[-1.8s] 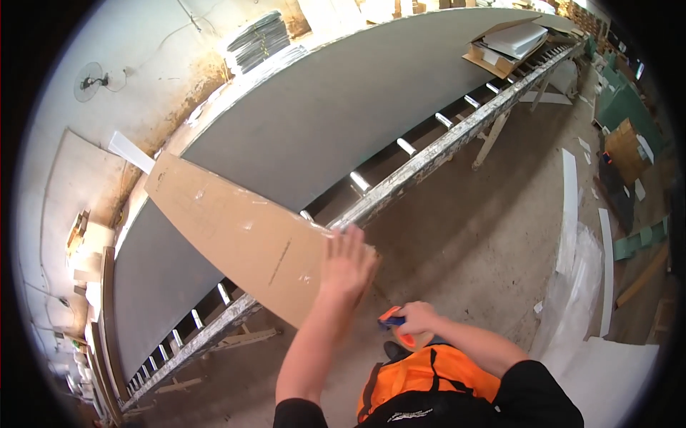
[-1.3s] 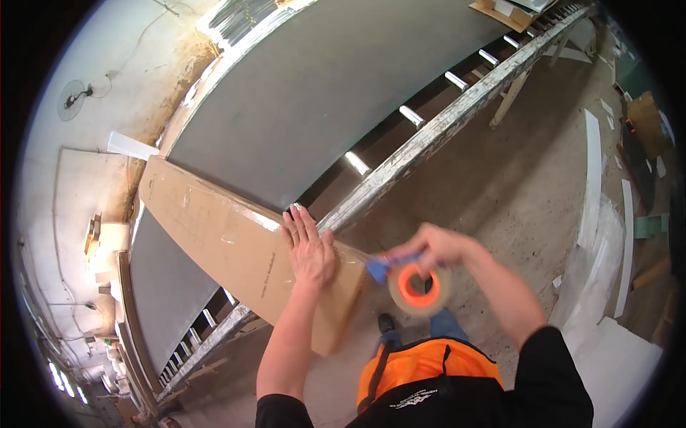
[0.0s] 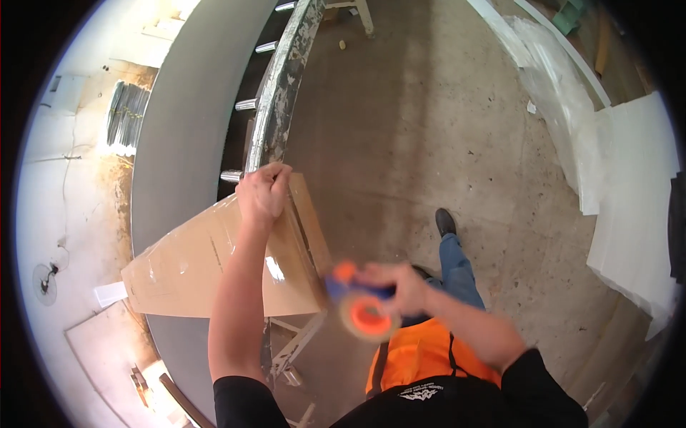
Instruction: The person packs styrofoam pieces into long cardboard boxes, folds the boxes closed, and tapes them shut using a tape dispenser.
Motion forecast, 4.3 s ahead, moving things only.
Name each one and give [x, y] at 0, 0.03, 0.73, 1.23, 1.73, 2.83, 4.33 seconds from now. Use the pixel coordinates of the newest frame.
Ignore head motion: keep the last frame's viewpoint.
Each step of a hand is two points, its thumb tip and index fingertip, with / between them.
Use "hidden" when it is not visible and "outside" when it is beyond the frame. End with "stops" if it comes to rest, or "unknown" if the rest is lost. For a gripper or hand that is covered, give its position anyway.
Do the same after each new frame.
long taped cardboard box: [214, 262] [214, 265] [209, 290] [188, 290] [145, 282] stops
orange and blue tape dispenser: [364, 305] [367, 321] [368, 214] [373, 264] [377, 308] [502, 64] outside
left hand: [287, 167]/[287, 169] [286, 168]/[286, 170] [284, 247]/[243, 232] [322, 266]/[307, 245] [296, 375]/[274, 369] [352, 57]/[332, 45] outside
right hand: [378, 306]/[357, 277] [375, 321]/[355, 293] [380, 208]/[348, 199] [396, 323]/[375, 321] [410, 314]/[389, 313] [504, 79]/[497, 60] outside

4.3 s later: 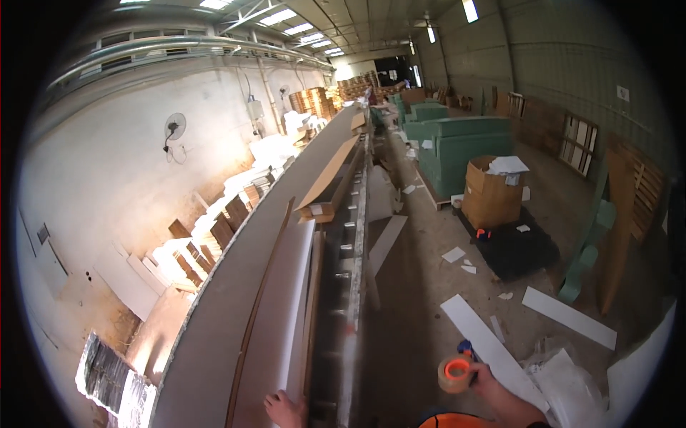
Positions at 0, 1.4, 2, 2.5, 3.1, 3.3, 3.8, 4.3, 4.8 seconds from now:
orange and blue tape dispenser: [458, 369] [296, 322] [296, 311] [300, 384] [339, 318] [329, 281] [295, 286] [291, 304] [291, 304]
long cardboard box with DOZILY logo: [273, 332] [266, 352] [274, 335] [282, 377] [284, 402] [284, 407] outside outside outside
pair of long white styrofoam sheets: [281, 326] [274, 370] [274, 370] [274, 370] [274, 370] [274, 370] [268, 390] outside outside
left hand: [301, 402]/[281, 396] outside/[305, 424] outside outside outside outside outside outside outside
right hand: [467, 368]/[460, 360] [309, 323]/[299, 317] [308, 315]/[300, 310] [316, 385]/[306, 381] [351, 323]/[341, 321] [332, 286]/[334, 285] [290, 291]/[292, 282] [258, 337]/[265, 335] [247, 372]/[232, 363]

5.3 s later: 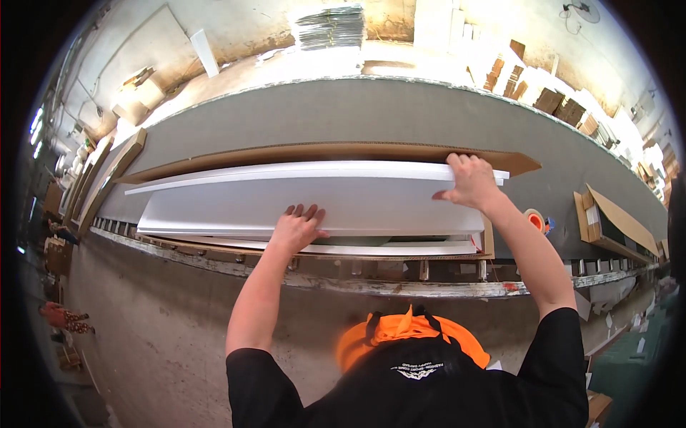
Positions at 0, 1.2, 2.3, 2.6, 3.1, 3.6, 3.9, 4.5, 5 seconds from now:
long cardboard box with DOZILY logo: [322, 198] [322, 198] [322, 198] [322, 198] [322, 198] [322, 198] [322, 198] [322, 198] [238, 210]
long cardboard box with green panel: [613, 225] [613, 225] [613, 225] [597, 213] [587, 196] [576, 215] stops
pair of long white styrofoam sheets: [322, 171] outside [650, 291] [645, 304] [646, 249] [632, 216] [620, 221] stops
left hand: [325, 234]/[319, 212] [350, 239]/[327, 180] [592, 281]/[583, 284] [585, 198]/[575, 211] [570, 136]/[576, 139] [569, 186]/[573, 189] [498, 319]/[499, 300] [346, 346]/[351, 328] [274, 271]/[256, 249]
right hand: [440, 198]/[453, 166] [494, 248]/[500, 209] [601, 334]/[603, 329] [615, 331]/[616, 329] [623, 241]/[620, 247] [591, 228]/[598, 232] [564, 255]/[573, 246] [477, 229]/[489, 212] [451, 216]/[457, 203]

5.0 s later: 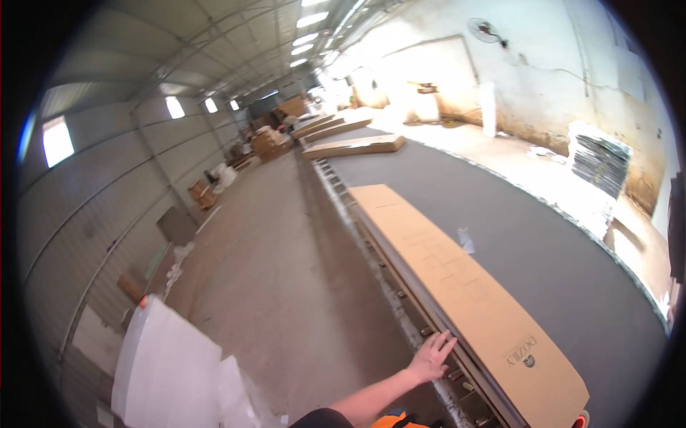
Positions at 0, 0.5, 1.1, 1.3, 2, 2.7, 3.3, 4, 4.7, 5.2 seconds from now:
orange and blue tape dispenser: [580, 422] [580, 422] [580, 422] [580, 413] outside stops
long cardboard box with DOZILY logo: [466, 294] [518, 332] [522, 355] [522, 355] [490, 307] [456, 256] [467, 294] [477, 298] [464, 309] [474, 340]
wide white styrofoam sheet: hidden hidden hidden hidden hidden [451, 276] [461, 292] [461, 303] hidden hidden
left hand: [448, 365]/[456, 340] [428, 309]/[436, 304] [419, 300]/[422, 292] [416, 290]/[416, 284] [421, 274]/[421, 270] [470, 259]/[463, 220] [462, 268]/[462, 243] [432, 274]/[442, 246] [396, 292]/[422, 275] [401, 283]/[417, 272]
right hand: outside/[579, 425] outside [566, 412]/outside [569, 411]/outside [548, 426]/outside [529, 393]/[547, 393] [519, 387]/[534, 386] [504, 365]/[532, 363] [479, 350]/[489, 339] [442, 340]/[458, 343]

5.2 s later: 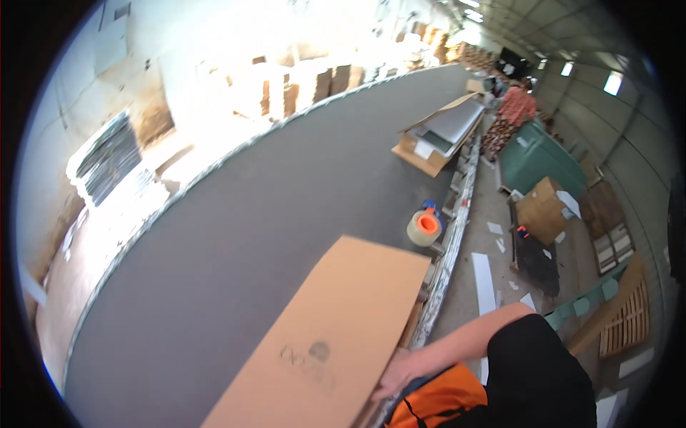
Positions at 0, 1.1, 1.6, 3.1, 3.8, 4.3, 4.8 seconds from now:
long cardboard box with DOZILY logo: [311, 358] [297, 371] [279, 408] outside [252, 399] [244, 399] [230, 419]
wide white styrofoam sheet: hidden hidden hidden hidden hidden [305, 412] outside

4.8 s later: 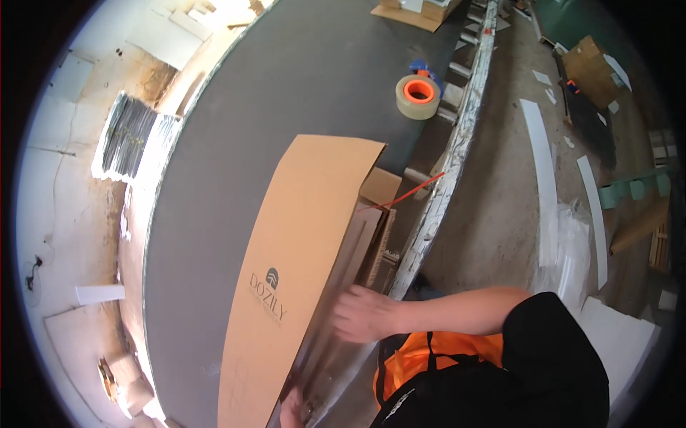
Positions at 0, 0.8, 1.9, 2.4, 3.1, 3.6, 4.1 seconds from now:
long cardboard box with DOZILY logo: [284, 300] [283, 313] [277, 317] [265, 337] [271, 358] [273, 364] [263, 391]
wide white styrofoam sheet: [332, 294] [324, 324] [330, 337] [293, 358] [314, 378] hidden hidden
left hand: [312, 364]/[286, 356] [306, 385]/[275, 374] [319, 374]/[290, 366] [312, 373]/[277, 360] [304, 370]/[286, 363] [308, 387]/[291, 379] [288, 395]/[279, 385]
right hand: [345, 334]/[350, 322] [348, 266]/[348, 258] [295, 269]/[282, 258] [299, 360]/[285, 336] [327, 361]/[310, 350] [324, 351]/[325, 346] [321, 393]/[313, 371]

